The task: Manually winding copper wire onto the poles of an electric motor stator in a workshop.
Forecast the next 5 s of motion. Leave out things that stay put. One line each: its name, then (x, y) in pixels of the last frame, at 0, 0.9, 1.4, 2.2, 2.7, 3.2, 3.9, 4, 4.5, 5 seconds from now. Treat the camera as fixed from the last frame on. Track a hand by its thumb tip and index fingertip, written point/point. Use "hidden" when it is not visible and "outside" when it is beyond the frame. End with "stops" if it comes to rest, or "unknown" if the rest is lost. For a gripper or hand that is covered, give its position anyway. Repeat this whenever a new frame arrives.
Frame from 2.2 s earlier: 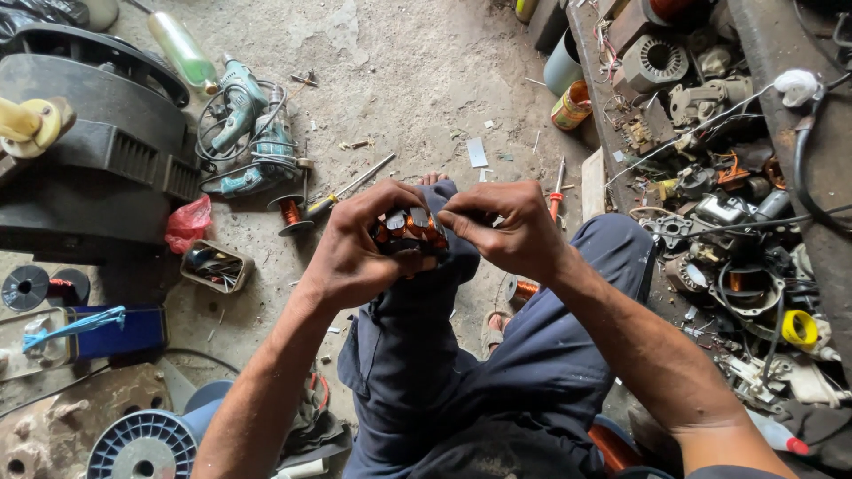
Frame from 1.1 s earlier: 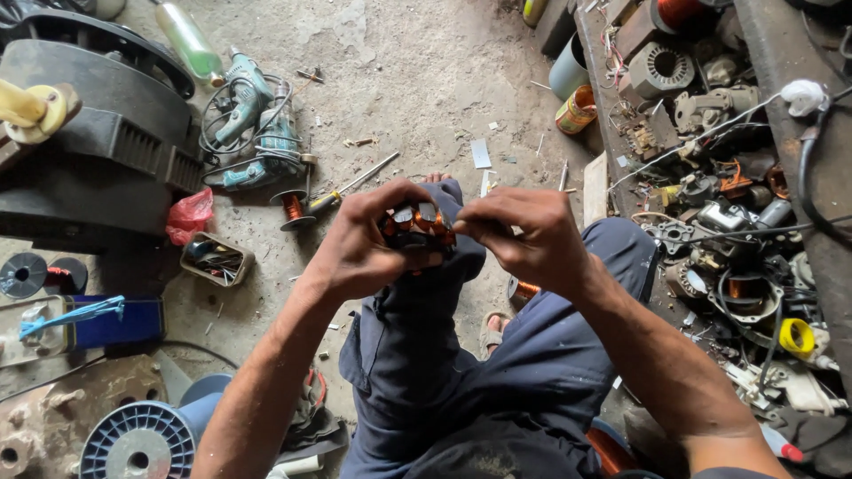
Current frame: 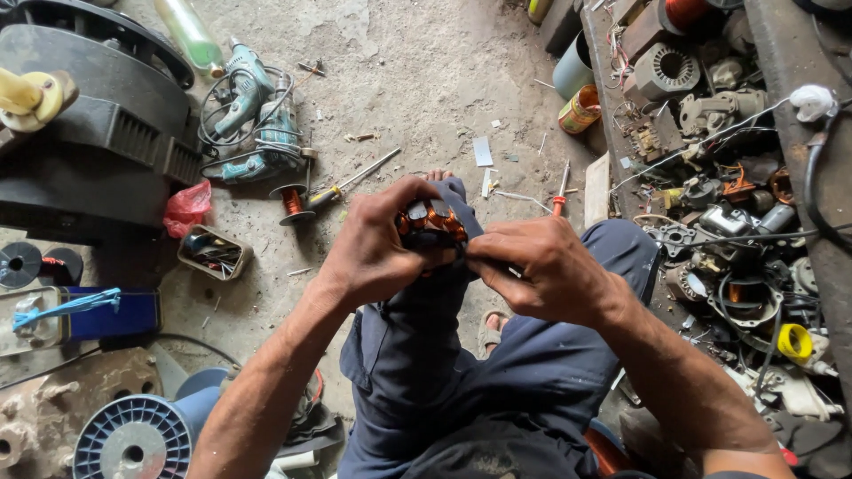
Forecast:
copper-wound motor stator: (429, 229) (418, 228) (414, 233) (419, 240) (417, 232) (425, 233) (402, 239) (397, 241) (395, 264) (412, 292)
left hand: (462, 259)/(448, 208) (454, 248)/(444, 212) (443, 254)/(438, 217) (440, 266)/(444, 222) (442, 253)/(432, 204) (449, 252)/(443, 204) (427, 261)/(421, 228) (424, 266)/(417, 229) (427, 291)/(413, 253) (424, 320)/(428, 315)
right hand: (473, 256)/(461, 263) (464, 217)/(457, 217) (448, 215)/(452, 221) (447, 225)/(450, 226) (471, 250)/(456, 253) (472, 231)/(460, 232) (438, 228)/(441, 233) (433, 232)/(436, 235) (431, 248)/(437, 252) (450, 284)/(447, 285)

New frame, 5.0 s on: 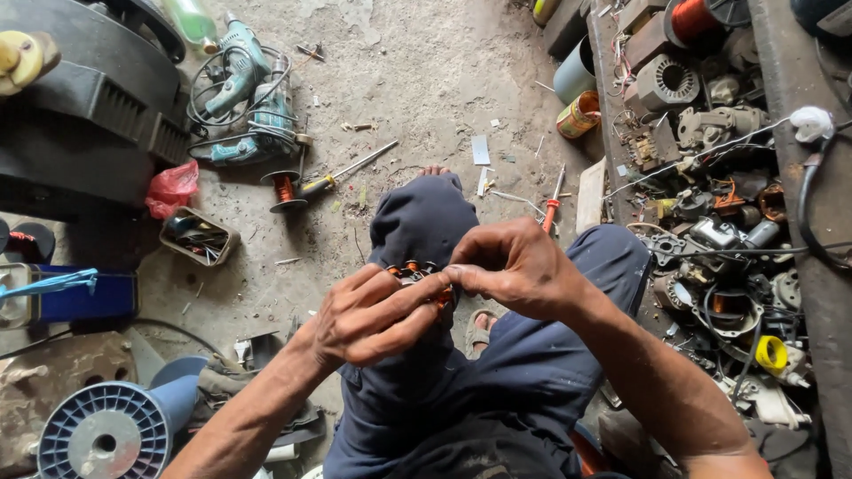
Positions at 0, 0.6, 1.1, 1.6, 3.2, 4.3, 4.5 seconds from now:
copper-wound motor stator: (419, 283) (401, 242) (399, 246) (452, 310) (478, 335) (463, 381) (444, 321)
left hand: (431, 312)/(434, 308) (434, 247)/(398, 220) (426, 242)/(393, 215) (443, 323)/(443, 218) (500, 373)/(505, 338) (466, 404)/(480, 371) (444, 338)/(485, 303)
right hand: (455, 277)/(452, 279) (447, 254)/(435, 245) (450, 263)/(438, 255) (474, 309)/(455, 256) unknown

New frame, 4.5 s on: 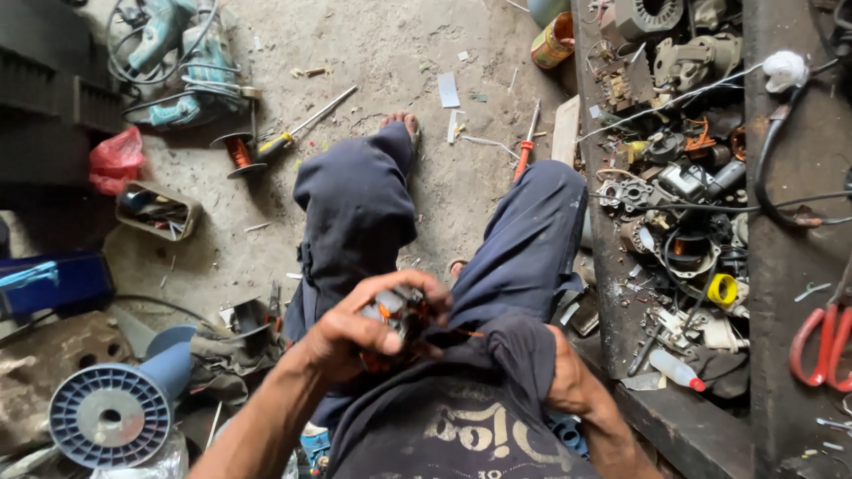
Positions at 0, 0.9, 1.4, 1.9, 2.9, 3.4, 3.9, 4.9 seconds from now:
copper-wound motor stator: (395, 323) (377, 205) (326, 145) (91, 68) (348, 153) (347, 132) (366, 174) (346, 190)
small spool of copper wire: (420, 287) (420, 287) (420, 287) (470, 204) (477, 226) stops
thin copper wire strand: hidden hidden hidden (356, 154) hidden hidden (511, 301) hidden
left hand: (394, 346)/(442, 295) (395, 231)/(395, 146) (355, 151)/(331, 108) (58, 27)/(17, 5) (234, 100)/(320, 71) (261, 72)/(339, 40) (374, 194)/(366, 113) (352, 179)/(347, 143)
right hand: (513, 417)/(492, 408) (400, 208)/(403, 163) (434, 195)/(421, 185) (630, 323)/(614, 275) unknown

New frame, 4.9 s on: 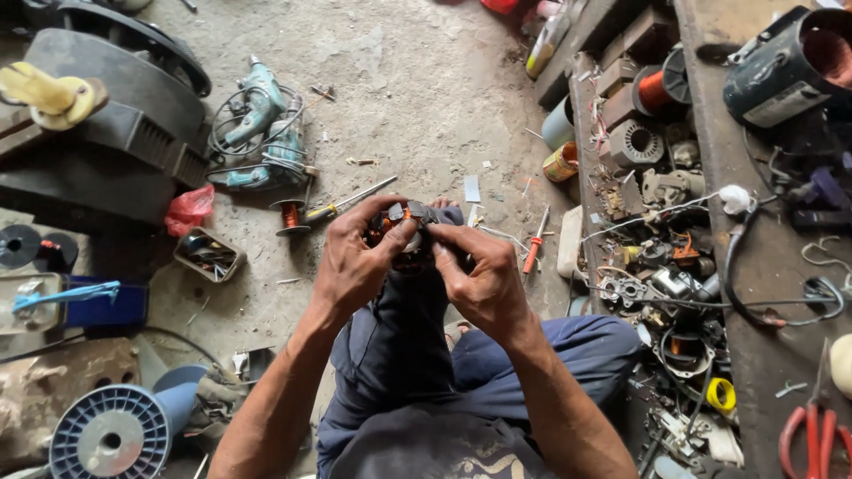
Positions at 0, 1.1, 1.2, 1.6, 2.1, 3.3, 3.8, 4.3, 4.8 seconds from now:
copper-wound motor stator: (406, 234) (397, 279) (396, 281) (398, 297) (403, 308) (405, 244) (394, 246) (407, 252) (406, 255)
thin copper wire strand: hidden hidden hidden hidden hidden hidden (425, 267) (454, 278) (473, 294)
left hand: (415, 225)/(409, 203) (403, 281)/(411, 252) (403, 285)/(411, 254) (415, 310)/(426, 268) (427, 328)/(429, 286) (414, 259)/(414, 212) (404, 259)/(406, 214) (417, 267)/(418, 212) (417, 269)/(416, 220)
right hand: (437, 244)/(423, 232) (428, 277)/(430, 280) (424, 281)/(429, 284) (441, 292)/(441, 294) (438, 283)/(436, 279) (448, 286)/(436, 259) (492, 328)/(493, 303) (536, 323)/(540, 298) (576, 317)/(586, 299)

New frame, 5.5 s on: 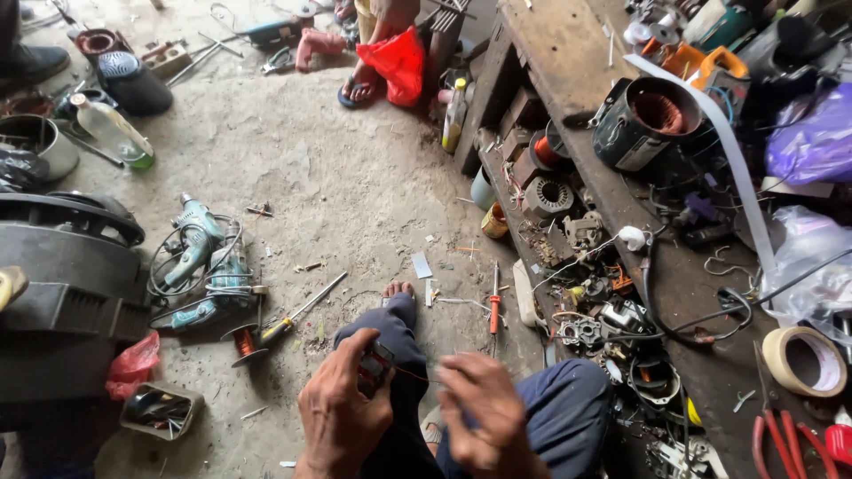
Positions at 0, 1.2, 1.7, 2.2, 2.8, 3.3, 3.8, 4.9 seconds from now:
copper-wound motor stator: (373, 371) (367, 373) (366, 368) (366, 369) (361, 362) (364, 362) (355, 358) (336, 359)
left hand: (385, 375)/(375, 332) (382, 385)/(370, 334) (376, 384)/(369, 333) (377, 383)/(369, 335) (378, 373)/(367, 327) (382, 369)/(368, 326) (373, 367)/(357, 320) (352, 364)/(328, 330)
right hand: (443, 400)/(440, 372) (400, 386)/(391, 370) (396, 383)/(388, 364) (398, 383)/(387, 364) (394, 373)/(381, 357) (396, 373)/(381, 354) (388, 372)/(374, 354) (409, 386)/(397, 369)

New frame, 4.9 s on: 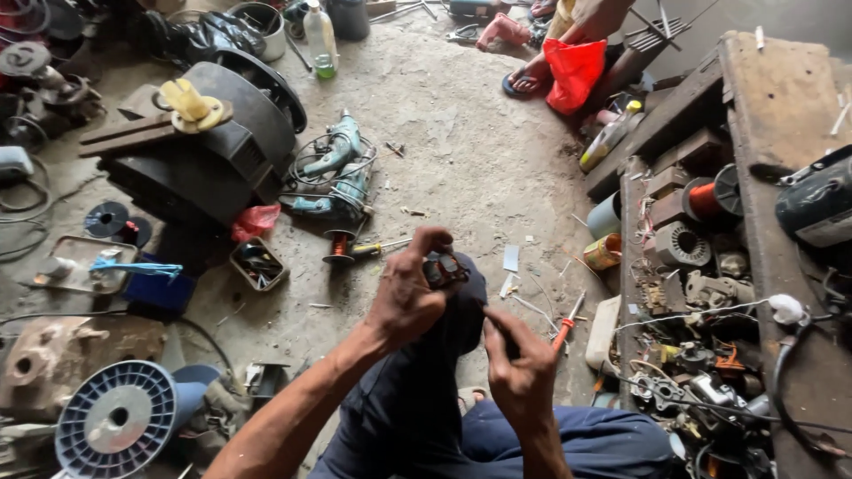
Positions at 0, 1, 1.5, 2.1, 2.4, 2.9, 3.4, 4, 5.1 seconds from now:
copper-wound motor stator: (443, 271) (428, 266) (424, 262) (430, 306) (433, 324) (432, 338) (436, 342) (440, 348) (446, 289)
thin copper wire strand: hidden (447, 330) (445, 332) hidden hidden hidden hidden hidden (468, 336)
left hand: (452, 284)/(450, 242) (452, 283)/(442, 243) (455, 274)/(436, 253) (441, 290)/(446, 278) (445, 311)/(457, 300) (451, 340)/(459, 319) (451, 348)/(459, 322) (463, 354)/(462, 327) (461, 308)/(476, 259)
right hand: (488, 331)/(484, 311) (460, 291)/(453, 280) (459, 287)/(450, 283) (471, 301)/(470, 300) (471, 319)/(472, 318) (464, 346)/(467, 346) (469, 345)/(471, 343) (474, 329)/(476, 330) (478, 309)/(468, 302)

